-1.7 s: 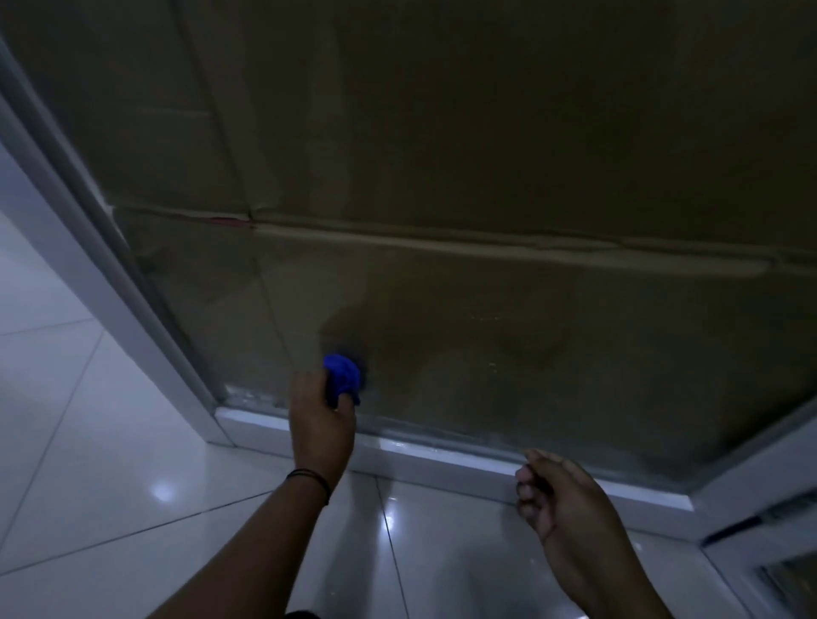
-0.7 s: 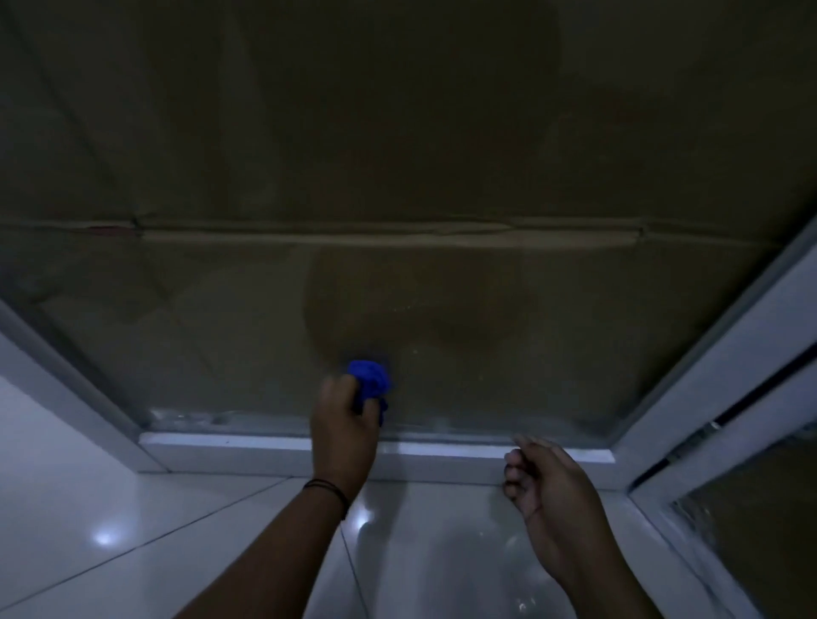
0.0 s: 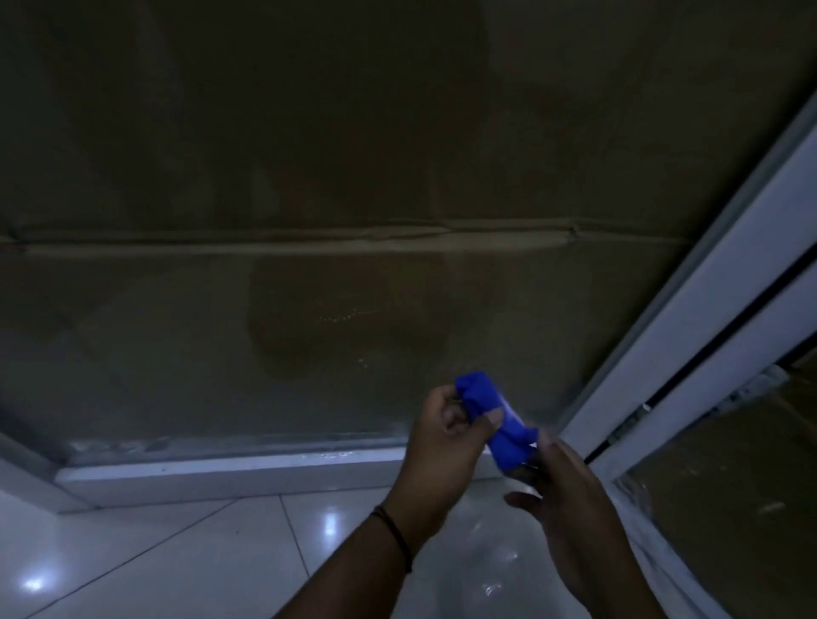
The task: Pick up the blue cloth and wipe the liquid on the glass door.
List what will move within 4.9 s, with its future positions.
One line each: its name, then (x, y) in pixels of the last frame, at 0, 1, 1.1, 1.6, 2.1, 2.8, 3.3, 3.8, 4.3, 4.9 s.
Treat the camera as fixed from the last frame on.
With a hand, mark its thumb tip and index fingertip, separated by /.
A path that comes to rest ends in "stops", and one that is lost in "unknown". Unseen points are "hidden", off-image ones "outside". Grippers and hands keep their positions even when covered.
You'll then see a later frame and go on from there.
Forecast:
blue cloth: (497, 420) (513, 414) (549, 392) (361, 369) (524, 353) (164, 332) (436, 384) (121, 308) (527, 355) (234, 293)
left hand: (497, 416)/(484, 391) (356, 419)/(358, 394) (320, 409)/(322, 386) (216, 390)/(219, 375) (170, 385)/(171, 370) (101, 382)/(96, 364) (98, 376)/(92, 351) (52, 383)/(59, 358) (97, 372)/(96, 347) (15, 380)/(13, 354)
right hand: (530, 435)/(513, 426) (510, 419)/(527, 422) (537, 399)/(559, 403) (359, 394)/(357, 386) (516, 357)/(531, 359) (178, 349)/(176, 329) (432, 386)/(441, 396) (118, 304)/(126, 314) (526, 353)/(544, 361) (221, 322)/(223, 310)

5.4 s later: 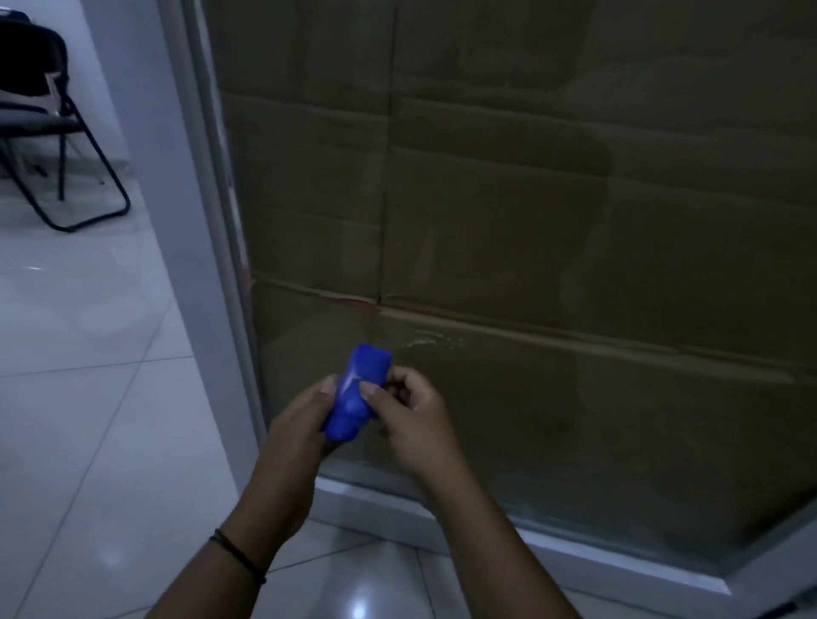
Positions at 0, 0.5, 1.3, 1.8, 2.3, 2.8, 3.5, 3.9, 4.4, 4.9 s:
blue cloth: (357, 391) (381, 427) (350, 348) (556, 366) (589, 455) (599, 452) (574, 466) (570, 477) (543, 479) (510, 498)
left hand: (333, 386)/(358, 379) (369, 418)/(388, 404) (353, 361)/(345, 339) (553, 389)/(555, 372) (567, 430)/(575, 423) (574, 446)/(554, 406) (543, 473)/(543, 418) (584, 486)/(562, 447) (545, 463)/(527, 420) (508, 514)/(487, 481)
right hand: (360, 388)/(363, 383) (393, 417)/(386, 405) (468, 428)/(462, 433) (579, 457)/(572, 458) (591, 465)/(599, 434) (582, 478)/(586, 440) (620, 453)/(598, 445) (603, 439)/(583, 431) (561, 467)/(541, 470) (528, 427)/(515, 471)

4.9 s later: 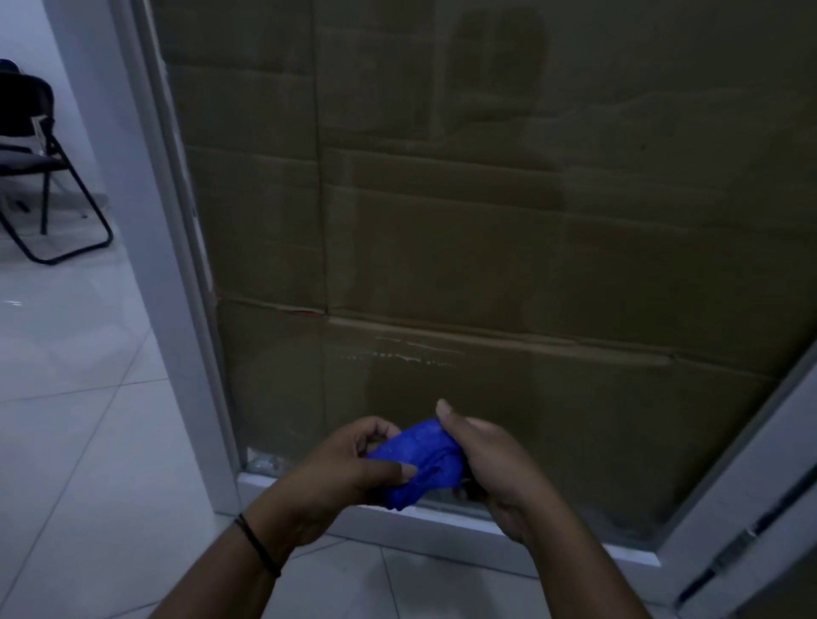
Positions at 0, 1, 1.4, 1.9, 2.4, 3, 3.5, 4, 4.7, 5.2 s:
blue cloth: (419, 461) (389, 359) (548, 369) (565, 433) (539, 441) (619, 389) (469, 362) (349, 366) (397, 403) (366, 411)
left hand: (415, 473)/(404, 451) (389, 365)/(389, 359) (544, 381)/(542, 374) (551, 432)/(561, 422) (516, 419)/(523, 426) (446, 400)/(453, 392) (364, 391)/(371, 385) (307, 391)/(313, 384) (382, 399)/(399, 387) (369, 410)/(359, 383)
right hand: (432, 402)/(424, 440) (518, 454)/(508, 455) (585, 469)/(574, 467) (570, 438)/(567, 426) (551, 435)/(549, 428) (614, 415)/(628, 394) (472, 400)/(459, 365) (347, 370)/(334, 349) (405, 380)/(391, 382) (388, 402)/(391, 421)

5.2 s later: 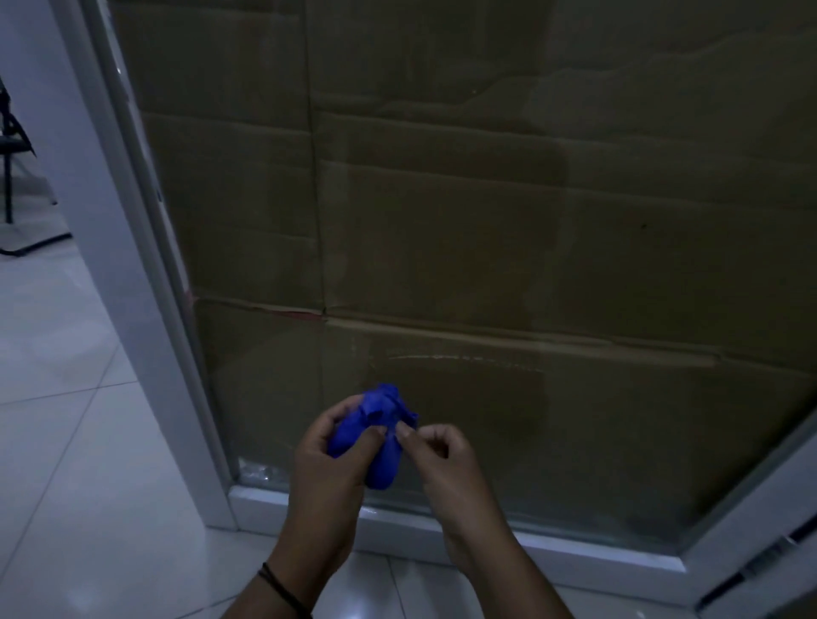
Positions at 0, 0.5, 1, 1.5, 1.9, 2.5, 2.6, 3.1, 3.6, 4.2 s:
blue cloth: (377, 431) (367, 355) (516, 378) (639, 452) (623, 465) (607, 520) (612, 512) (580, 506) (582, 487) (599, 506)
left hand: (379, 429)/(367, 399) (371, 381)/(364, 355) (522, 398)/(516, 379) (636, 428)/(628, 417) (589, 421)/(600, 421) (589, 453)/(599, 438) (587, 460)/(579, 438) (555, 455)/(560, 433) (589, 488)/(554, 428) (562, 477)/(561, 459)
right hand: (401, 420)/(405, 441) (496, 481)/(483, 474) (600, 508)/(588, 496) (678, 467)/(667, 456) (664, 470)/(658, 448) (621, 481)/(613, 473) (634, 470)/(621, 464) (620, 521)/(589, 459) (621, 507)/(597, 466) (634, 468)/(586, 462)

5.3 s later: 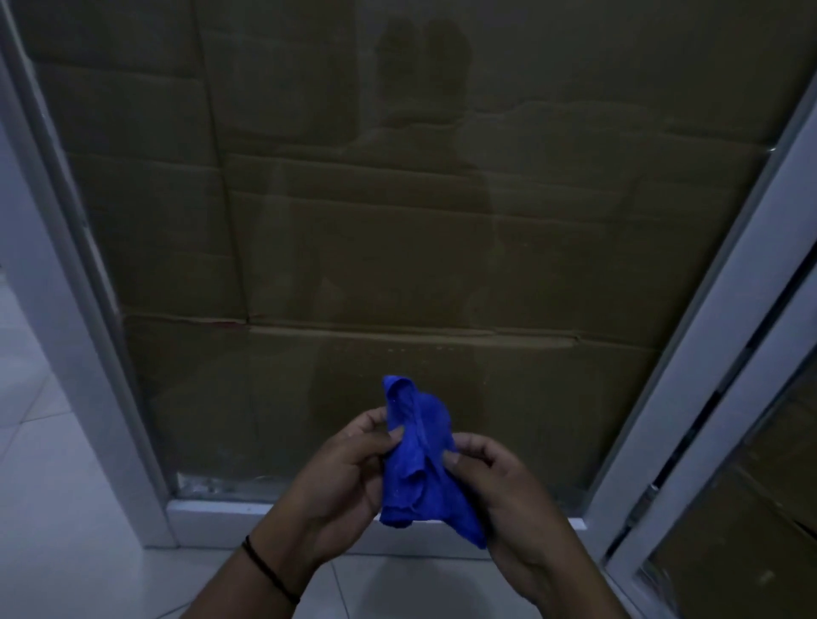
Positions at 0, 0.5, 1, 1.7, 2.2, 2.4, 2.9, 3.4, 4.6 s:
blue cloth: (424, 461) (421, 459) (530, 408) (464, 371) (362, 358) (306, 351) (257, 409) (225, 388) (405, 370)
left hand: (406, 435)/(419, 416) (414, 435)/(415, 428) (357, 410)/(361, 402) (274, 397)/(279, 392) (234, 396)/(238, 392) (208, 398)/(213, 393) (243, 396)/(247, 378) (226, 382)/(235, 379) (402, 375)/(397, 389)
right hand: (438, 456)/(431, 449) (430, 447)/(410, 435) (528, 402)/(542, 405) (460, 383)/(466, 361) (365, 380)/(360, 355) (310, 379)/(304, 357) (252, 397)/(261, 379) (276, 404)/(274, 393) (483, 443)/(470, 423)

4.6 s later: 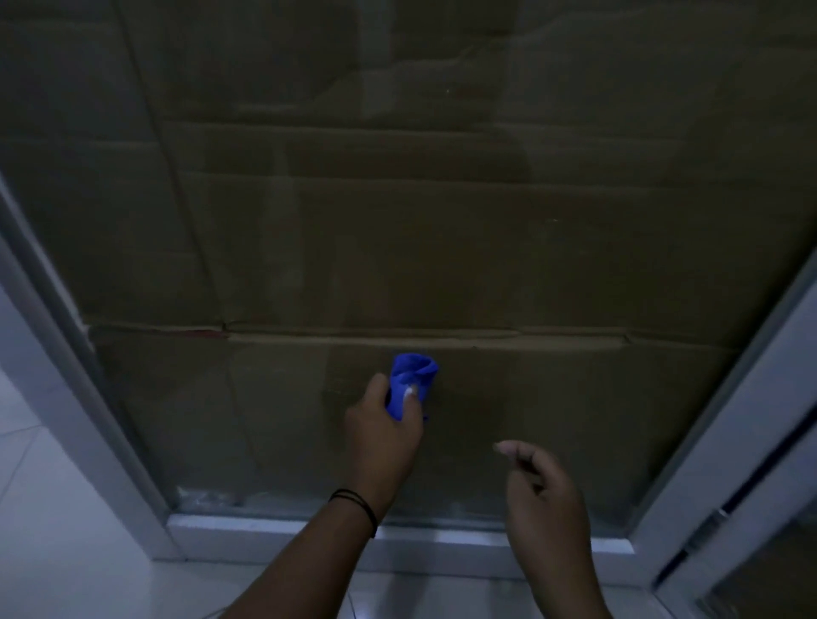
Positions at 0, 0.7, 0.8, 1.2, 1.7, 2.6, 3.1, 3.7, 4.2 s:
blue cloth: (411, 382) (526, 429) (526, 451) (554, 477) (531, 502) (531, 493) (516, 503) (545, 452) (486, 405)
left hand: (408, 387)/(401, 405) (525, 420)/(541, 415) (520, 438)/(543, 431) (529, 468)/(541, 458) (502, 481)/(522, 468) (482, 473)/(488, 459) (500, 487)/(545, 472) (427, 460)/(412, 457) (282, 435)/(276, 421)
right hand: (509, 474)/(491, 451) (572, 451)/(593, 419) (542, 457)/(570, 418) (555, 491)/(607, 444) (524, 501)/(556, 466) (558, 495)/(569, 458) (534, 519)/(533, 446) (535, 434)/(548, 434) (488, 402)/(492, 388)

